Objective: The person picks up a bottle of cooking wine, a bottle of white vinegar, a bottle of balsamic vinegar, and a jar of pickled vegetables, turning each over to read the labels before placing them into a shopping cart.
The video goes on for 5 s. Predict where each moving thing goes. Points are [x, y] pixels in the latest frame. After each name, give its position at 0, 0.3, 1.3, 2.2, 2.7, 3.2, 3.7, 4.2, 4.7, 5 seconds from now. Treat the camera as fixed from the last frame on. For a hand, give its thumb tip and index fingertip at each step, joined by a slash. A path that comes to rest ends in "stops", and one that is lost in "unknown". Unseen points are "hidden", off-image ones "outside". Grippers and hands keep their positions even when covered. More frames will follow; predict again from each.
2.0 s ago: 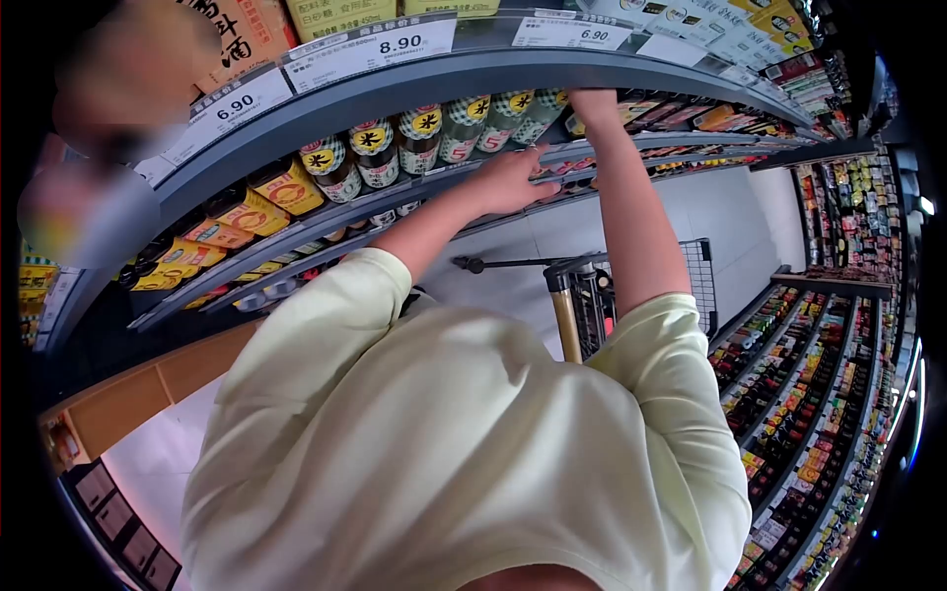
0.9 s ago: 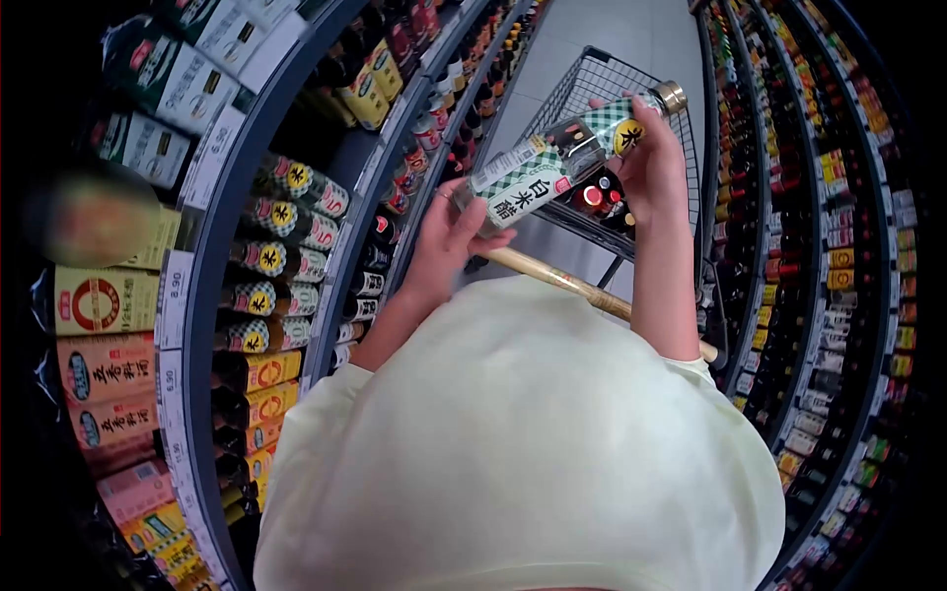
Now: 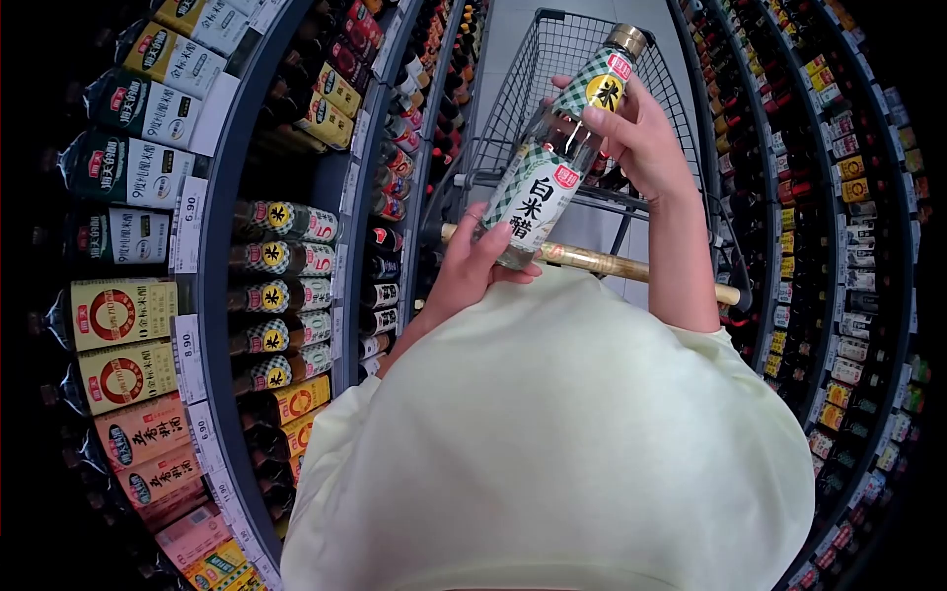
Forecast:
left hand: [504, 223]/[509, 209] [518, 236]/[511, 210] [516, 234]/[511, 206] [503, 221]/[513, 200] [470, 204]/[538, 209] [489, 211]/[524, 207] [525, 227]/[523, 189] [530, 228]/[522, 190] [525, 239]/[516, 186] [528, 237]/[519, 185]
right hand: [584, 114]/[586, 70] [591, 106]/[583, 74] [587, 95]/[577, 70] [579, 83]/[575, 62] [585, 76]/[571, 50] [586, 72]/[572, 51] [600, 65]/[579, 60] [590, 62]/[571, 62] stops

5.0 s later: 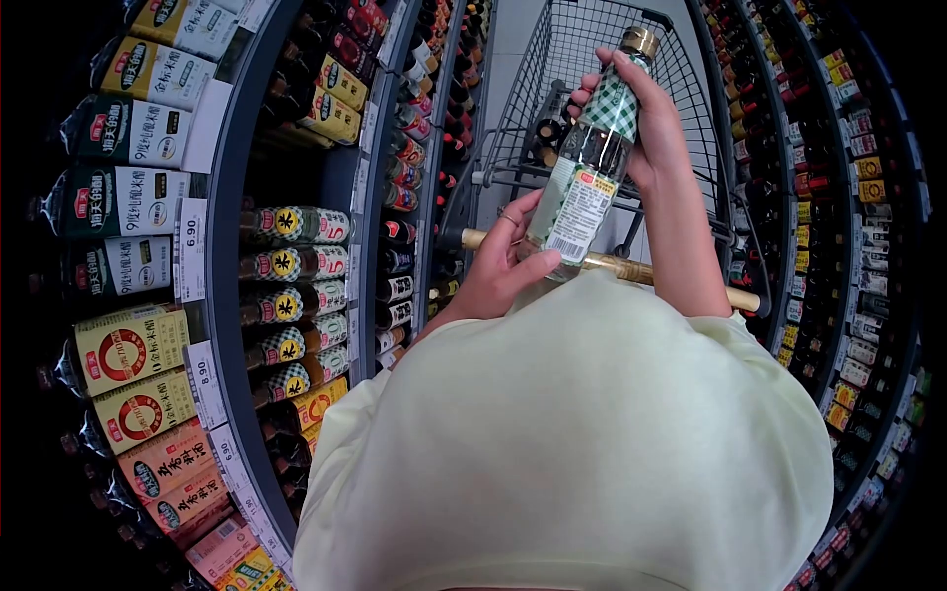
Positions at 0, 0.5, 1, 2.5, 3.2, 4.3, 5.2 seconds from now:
clear white vinegar bottle with green checkered label: [593, 155] [606, 158] [608, 161] [606, 159] [593, 157] [600, 151] [659, 180]
left hand: [559, 256]/[546, 194] [558, 247]/[552, 197] [559, 247]/[555, 197] [550, 231]/[554, 195] [522, 210]/[565, 215] [572, 241]/[547, 179] [605, 228]/[596, 168]
right hand: [619, 59]/[596, 56] [638, 62]/[609, 55] [641, 64]/[613, 55] [638, 62]/[610, 53] [622, 61]/[597, 56] [674, 74]/[626, 53] [739, 141]/[702, 138]

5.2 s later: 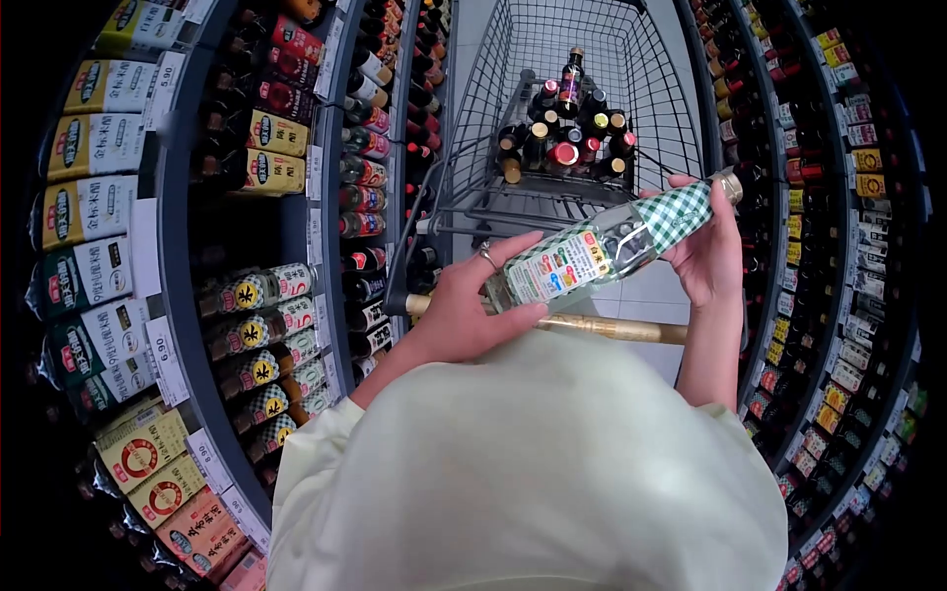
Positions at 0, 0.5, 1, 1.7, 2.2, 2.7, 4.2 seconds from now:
clear white vinegar bottle with green checkered label: [610, 245] [606, 233] [576, 208] [557, 179] [538, 164] [543, 171] [506, 89]
left hand: [541, 312]/[534, 236] [507, 302]/[530, 227] [498, 274]/[512, 205] [486, 241]/[491, 185] [482, 244]/[487, 181] [489, 245]/[496, 184] [451, 242]/[425, 204]
right hand: [717, 182]/[670, 178] [714, 172]/[665, 168] [687, 134]/[645, 144] [672, 98]/[631, 126] [681, 66]/[638, 95] [686, 62]/[643, 90] [502, 79]/[518, 76]

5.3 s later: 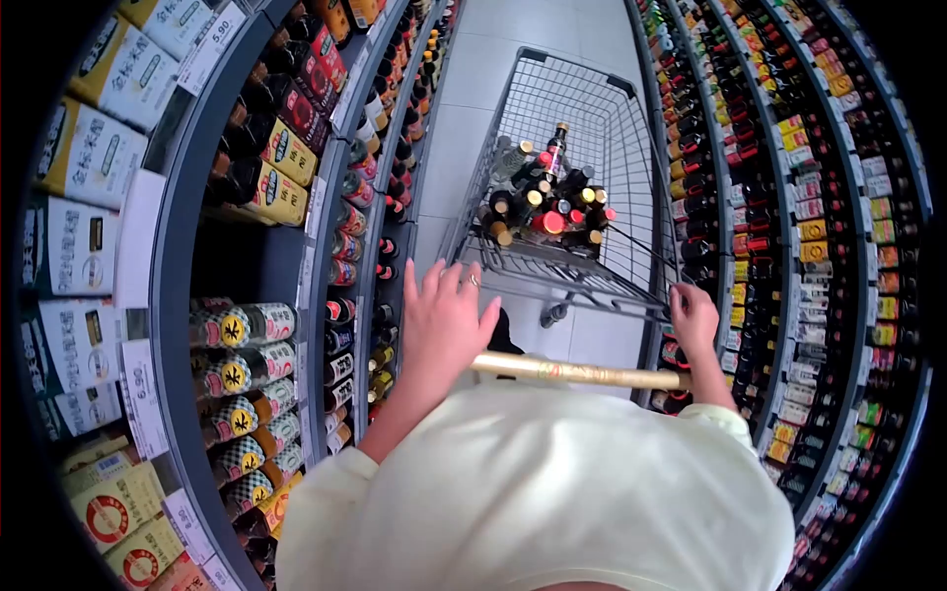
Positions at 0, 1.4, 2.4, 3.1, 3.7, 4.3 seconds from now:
wire shopping cart with gold handle: [562, 214] [562, 234] [579, 226] [577, 223] stops
left hand: [494, 301]/[471, 267] [494, 287]/[470, 262] [499, 282]/[477, 250] [502, 279]/[477, 256] [503, 273]/[478, 248] [506, 259]/[485, 240]
right hand: [675, 290]/[678, 288] [690, 334]/[698, 331] [703, 327]/[704, 328] [702, 327]/[704, 327] [704, 319]/[707, 317] [708, 308]/[710, 308]

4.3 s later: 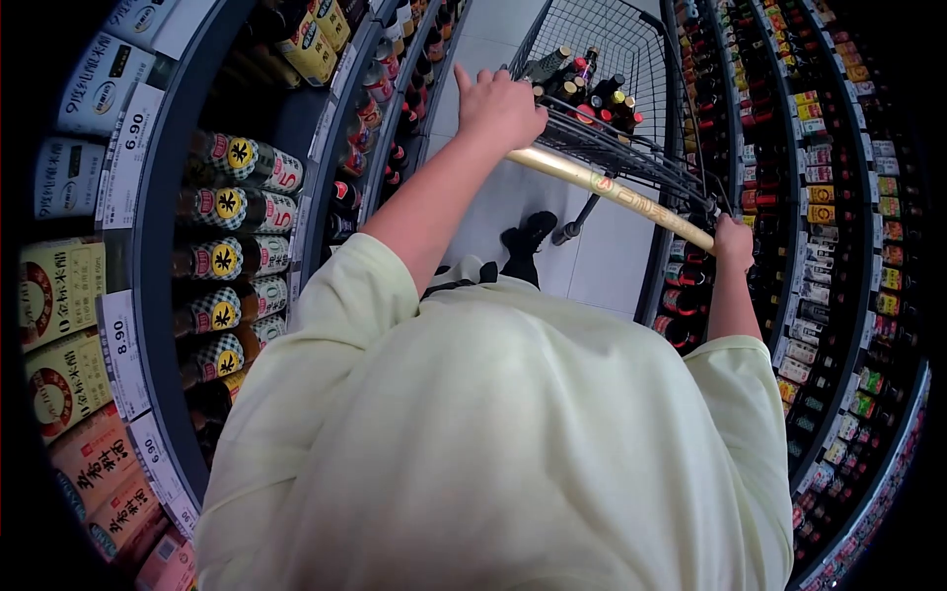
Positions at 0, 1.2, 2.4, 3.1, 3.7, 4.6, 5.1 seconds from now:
wire shopping cart with gold handle: [599, 106] [613, 94] [611, 95] [608, 91] [619, 94] [647, 88] [633, 64]
left hand: [536, 109]/[515, 96] [552, 104]/[530, 91] [545, 109]/[523, 93] [546, 107]/[520, 91] [546, 109]/[522, 91] [560, 100]/[540, 79] [543, 87]/[523, 73]

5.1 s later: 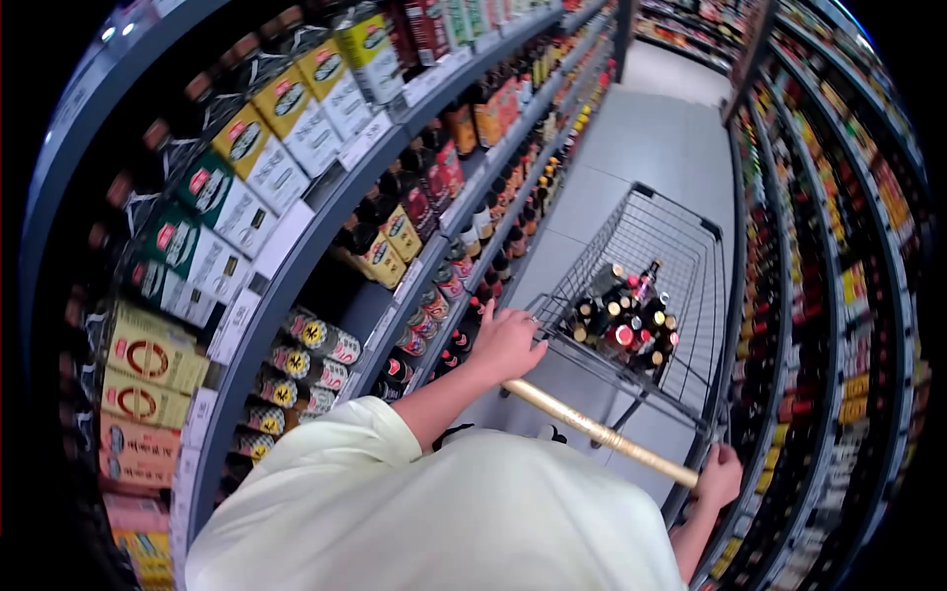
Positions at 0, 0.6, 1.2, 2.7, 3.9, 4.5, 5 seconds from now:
wire shopping cart with gold handle: [636, 318] [639, 322] [644, 319] [653, 306] [660, 275] [669, 232] [674, 216]
left hand: [542, 345]/[533, 327] [551, 324]/[539, 305] [565, 324]/[553, 305] [583, 314]/[570, 298] [598, 287]/[586, 266] [613, 263]/[603, 241] [621, 240]/[611, 223]
right hand: [717, 448]/[722, 450] [726, 435]/[727, 438] [736, 425]/[737, 429] [750, 410]/[753, 414] [758, 374]/[758, 385] [765, 339]/[762, 354] [767, 320]/[764, 333]

